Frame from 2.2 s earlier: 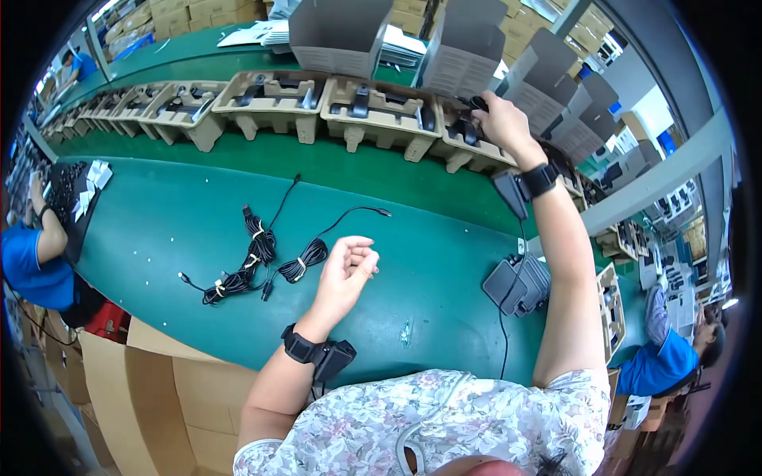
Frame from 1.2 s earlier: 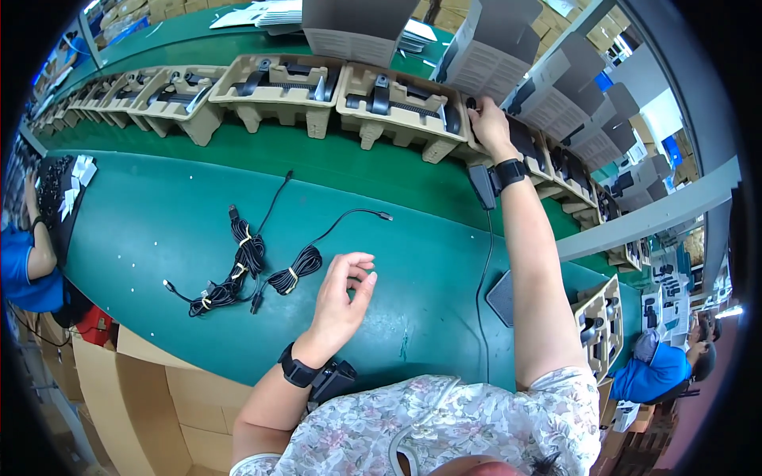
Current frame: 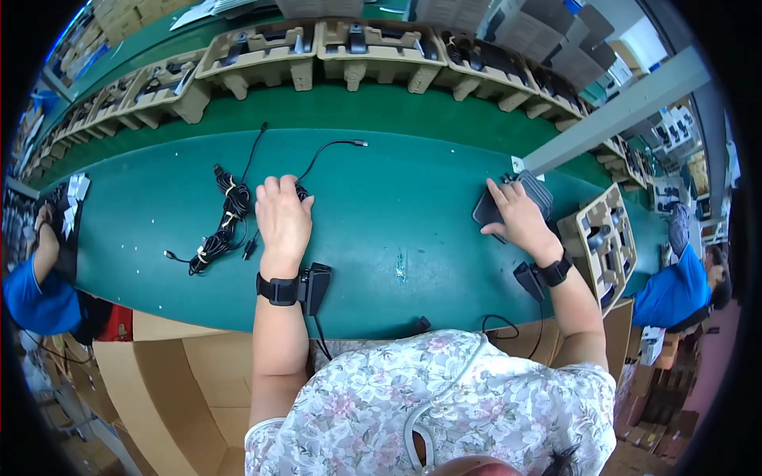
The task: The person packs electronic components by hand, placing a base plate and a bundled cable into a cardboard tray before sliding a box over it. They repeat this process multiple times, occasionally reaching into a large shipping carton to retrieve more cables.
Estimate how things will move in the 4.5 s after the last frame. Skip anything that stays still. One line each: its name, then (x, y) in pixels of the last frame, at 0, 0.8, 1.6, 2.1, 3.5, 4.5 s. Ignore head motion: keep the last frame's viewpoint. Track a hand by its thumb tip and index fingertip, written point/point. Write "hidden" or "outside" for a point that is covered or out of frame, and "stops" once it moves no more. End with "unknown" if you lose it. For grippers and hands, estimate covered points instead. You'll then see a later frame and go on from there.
bundled black cable: (293, 199) (278, 191) (264, 173) (282, 193) hidden hidden
black base plate: (494, 214) (417, 22) (362, 33) (362, 33) hidden hidden
empty cardboard carton: (190, 399) (190, 399) (190, 399) (190, 399) (190, 399) outside
left hand: (305, 200)/(292, 178) (298, 200)/(291, 177) (298, 168)/(274, 154) (326, 188)/(302, 164) (252, 188)/(226, 166) (220, 466)/(204, 465)
right hand: (490, 227)/(494, 182) (431, 4)/(433, 4) (315, 149)/(294, 129) (329, 184)/(311, 163) (372, 37)/(372, 33) (355, 34)/(360, 30)

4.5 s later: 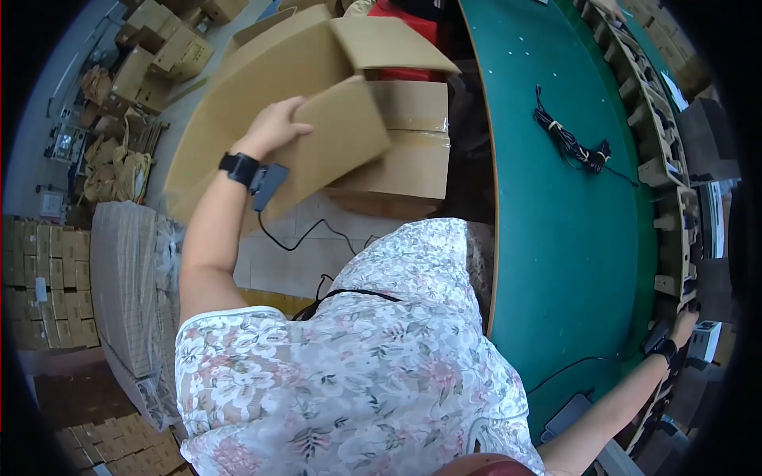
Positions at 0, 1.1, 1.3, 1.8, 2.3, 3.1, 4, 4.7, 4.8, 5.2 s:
empty cardboard carton: (286, 119) (287, 206) stops
cardboard carton of cables: (395, 143) (378, 147) (382, 146) (376, 154) (381, 154) (380, 150) (380, 162) (384, 143) (382, 135) (383, 150)
left hand: (308, 126)/(304, 105) (388, 153)/(382, 141) (389, 156)/(382, 138) (378, 213)/(397, 198) (379, 201)/(394, 194) (371, 196)/(397, 191) (365, 184)/(370, 179) (362, 75)/(373, 82) (372, 50)/(378, 54) (366, 126)/(368, 119)
right hand: (688, 306)/(690, 310) (687, 360)/(695, 345) (663, 337)/(672, 316) (604, 291)/(602, 264) (584, 279)/(578, 253) (569, 289)/(565, 279) (609, 331)/(608, 298) (571, 315)/(565, 286) (572, 315)/(565, 286) (562, 323)/(555, 299)

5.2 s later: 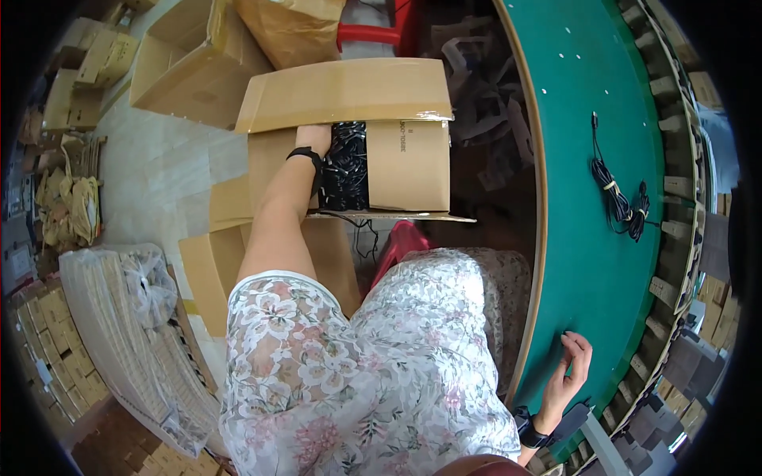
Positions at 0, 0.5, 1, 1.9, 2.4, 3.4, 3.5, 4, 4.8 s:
cardboard carton of cables: (349, 145) (341, 142) (348, 160) (348, 127) (338, 141) (343, 136) (346, 136) (344, 140) (344, 145)
left hand: (326, 123)/(326, 112) (260, 107)/(261, 98) (259, 165)/(226, 147) (354, 26)/(340, 0) (354, 54)/(342, 35) (411, 117)/(404, 118) (450, 125)/(435, 121) (431, 155)/(434, 152) (399, 200)/(417, 172)
right hand: (569, 357)/(565, 341) (587, 340)/(579, 317) (572, 325)/(563, 305) (570, 247)/(559, 240) (566, 260)/(556, 254) (570, 222)/(558, 219) (570, 221)/(558, 220) (569, 218)/(556, 214) (463, 209)/(451, 167)

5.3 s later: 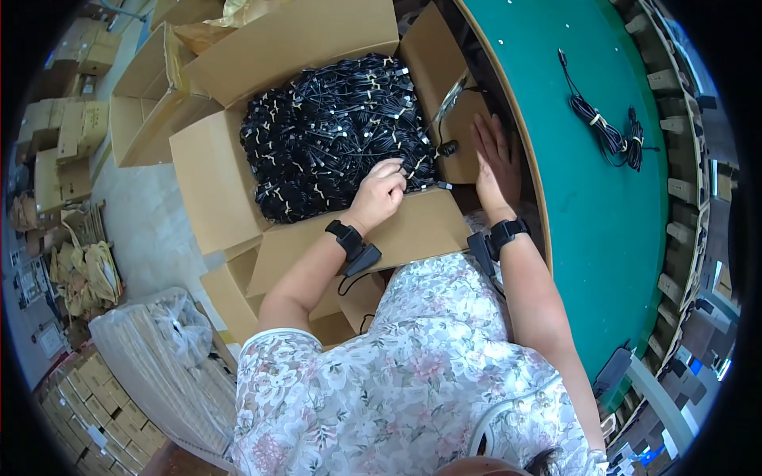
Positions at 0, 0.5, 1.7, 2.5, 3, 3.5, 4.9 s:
cardboard carton of cables: (336, 137) (339, 134) (337, 139) (340, 141) (633, 256) (617, 313) (617, 313)
bundled black cable: (446, 148) (446, 148) (448, 163) (346, 156) (401, 124) hidden hidden
left hand: (396, 184)/(403, 186) (398, 150)/(384, 127) (465, 161)/(465, 173) (377, 159)/(374, 154) (382, 143)/(375, 107) (373, 134)/(360, 95) (652, 236)/(653, 213)
right hand: (493, 163)/(484, 126) (502, 172)/(507, 135) (500, 177)/(504, 139) (494, 177)/(502, 147) (546, 246)/(530, 231) (432, 227)/(429, 202) (592, 360)/(614, 348)

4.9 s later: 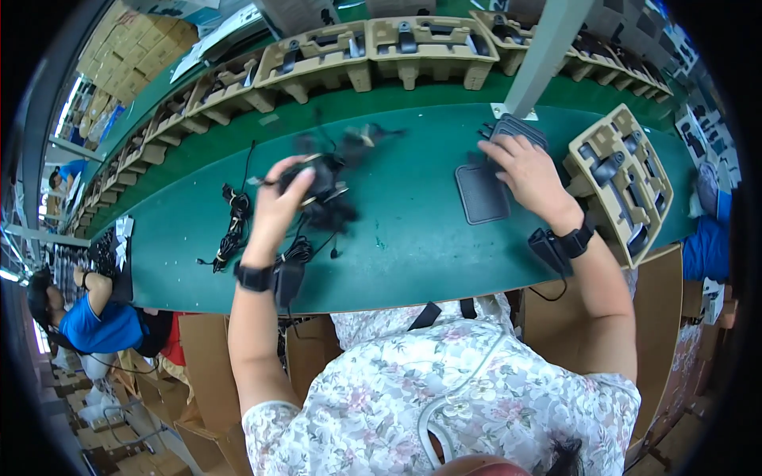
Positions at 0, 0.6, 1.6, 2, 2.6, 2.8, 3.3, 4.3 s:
bunch of black cables: (321, 194) (328, 184) (284, 197) stops
bundled black cable: (355, 145) (379, 153) (386, 139) (484, 120) (553, 157) (526, 189) (551, 19) hidden
black base plate: (482, 193) (478, 197) (556, 43) (559, 29) (559, 29) (559, 29) hidden hidden
left hand: (302, 172)/(295, 160) (360, 175)/(349, 143) (374, 149)/(385, 125) (452, 119)/(481, 96) (557, 145)/(564, 172) (543, 185)/(543, 197) (363, 176)/(359, 150) (289, 182)/(290, 165)
right hand: (503, 183)/(486, 150) (506, 196)/(498, 180) (545, 33)/(554, 30) (553, 59)/(543, 66) (553, 152)/(563, 114) (545, 209)/(533, 160) (551, 19)/(549, 9) (499, 25)/(503, 22)

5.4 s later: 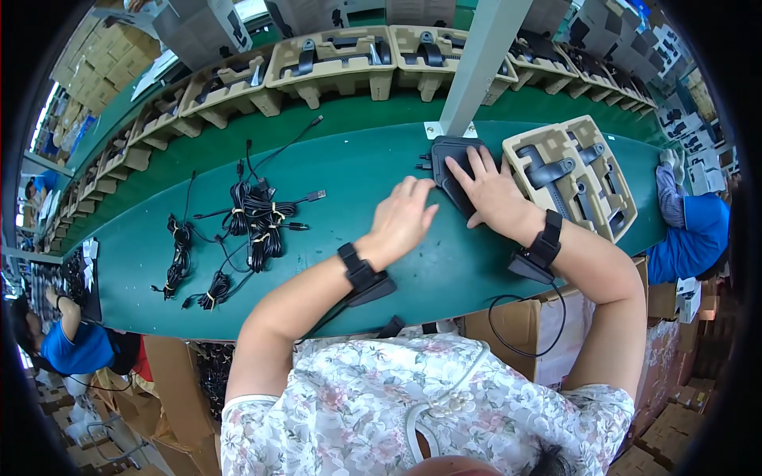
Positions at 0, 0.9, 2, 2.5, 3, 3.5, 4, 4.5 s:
black base plate: (467, 184) (533, 36) (521, 29) (521, 29) hidden hidden hidden hidden
bundled black cable: (272, 211) (273, 243) (413, 111) hidden hidden hidden hidden hidden
left hand: (433, 213)/(427, 189) (269, 250)/(265, 233) (367, 178)/(365, 135) (429, 242)/(435, 247) (260, 194)/(254, 174) (218, 212)/(212, 198) (212, 226)/(207, 213) (321, 215)/(307, 187)
right hand: (476, 232)/(457, 166) (544, 17)/(538, 4) (408, 177)/(411, 136) (408, 267)/(381, 207) (514, 37)/(519, 41) (422, 28)/(435, 30) (436, 37)/(439, 28) (463, 79)/(465, 70)

